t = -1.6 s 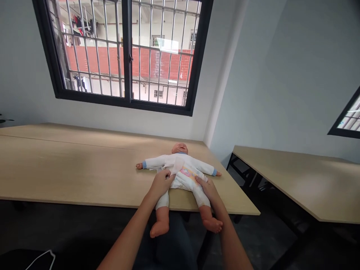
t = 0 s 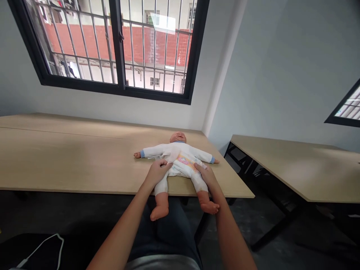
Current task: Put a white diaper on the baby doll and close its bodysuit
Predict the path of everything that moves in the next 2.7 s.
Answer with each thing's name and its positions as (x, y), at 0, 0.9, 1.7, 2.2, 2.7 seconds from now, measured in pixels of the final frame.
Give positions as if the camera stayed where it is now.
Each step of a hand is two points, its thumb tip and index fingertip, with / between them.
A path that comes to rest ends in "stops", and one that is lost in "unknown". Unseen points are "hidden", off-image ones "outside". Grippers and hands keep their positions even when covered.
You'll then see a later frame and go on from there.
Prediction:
left hand: (172, 163)/(167, 169) (169, 163)/(167, 168) (174, 159)/(175, 163) unknown
right hand: (195, 163)/(194, 163) (194, 163)/(194, 160) (195, 161)/(193, 161) (196, 161)/(193, 162) (189, 146)/(191, 154)

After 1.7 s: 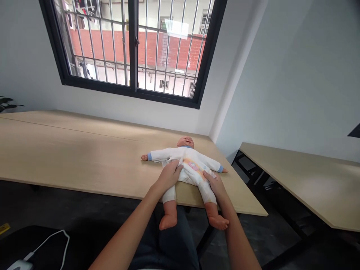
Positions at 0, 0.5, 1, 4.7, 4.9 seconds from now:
white diaper with orange print: (190, 173) (188, 172) (188, 167) (183, 178) (185, 178)
right hand: (203, 170)/(202, 169) (204, 170)/(200, 171) (197, 153)/(200, 161) (180, 158)/(182, 164) (181, 156)/(182, 160)

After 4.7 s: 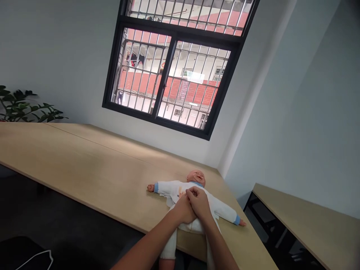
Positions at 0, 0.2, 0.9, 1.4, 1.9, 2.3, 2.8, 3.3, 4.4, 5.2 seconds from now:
right hand: (188, 190)/(188, 197) (189, 187)/(188, 192) (187, 192)/(188, 188) (182, 187)/(185, 192) (178, 193)/(181, 197) (178, 193)/(181, 195) stops

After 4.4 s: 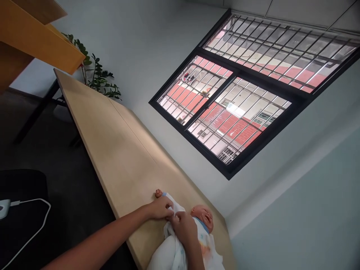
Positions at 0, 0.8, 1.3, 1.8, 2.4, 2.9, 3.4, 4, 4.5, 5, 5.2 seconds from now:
white diaper with orange print: (181, 250) (183, 253) (183, 255) (185, 261) (190, 268) (187, 261) (188, 259) (178, 256) (181, 254) (181, 262) outside
left hand: (171, 214)/(168, 215) (167, 209)/(166, 209) (166, 211)/(168, 209) (163, 217)/(169, 224) (164, 225)/(172, 228) (164, 219)/(172, 221) (164, 214)/(171, 211) (170, 215)/(169, 208) (182, 231)/(180, 221) (185, 232)/(187, 224) (188, 243)/(192, 235)

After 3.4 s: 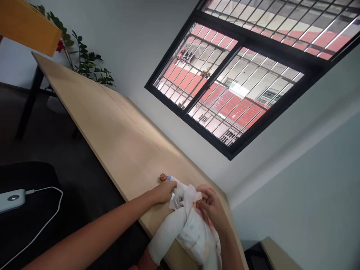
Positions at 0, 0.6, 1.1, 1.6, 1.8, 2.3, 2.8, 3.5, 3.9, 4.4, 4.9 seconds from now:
white diaper with orange print: (194, 227) (185, 225) (187, 223) (188, 229) (191, 237) (198, 236) stops
left hand: (169, 193)/(176, 190) (176, 193)/(174, 187) (188, 205)/(185, 198) (190, 206)/(192, 200) (194, 214)/(196, 208) (199, 227)/(204, 223) (205, 233)/(206, 224) (204, 231)/(205, 221) (204, 230)/(205, 223) (203, 230)/(206, 222) (202, 229)/(204, 220)
right hand: (197, 201)/(194, 191) (180, 204)/(179, 201) unknown

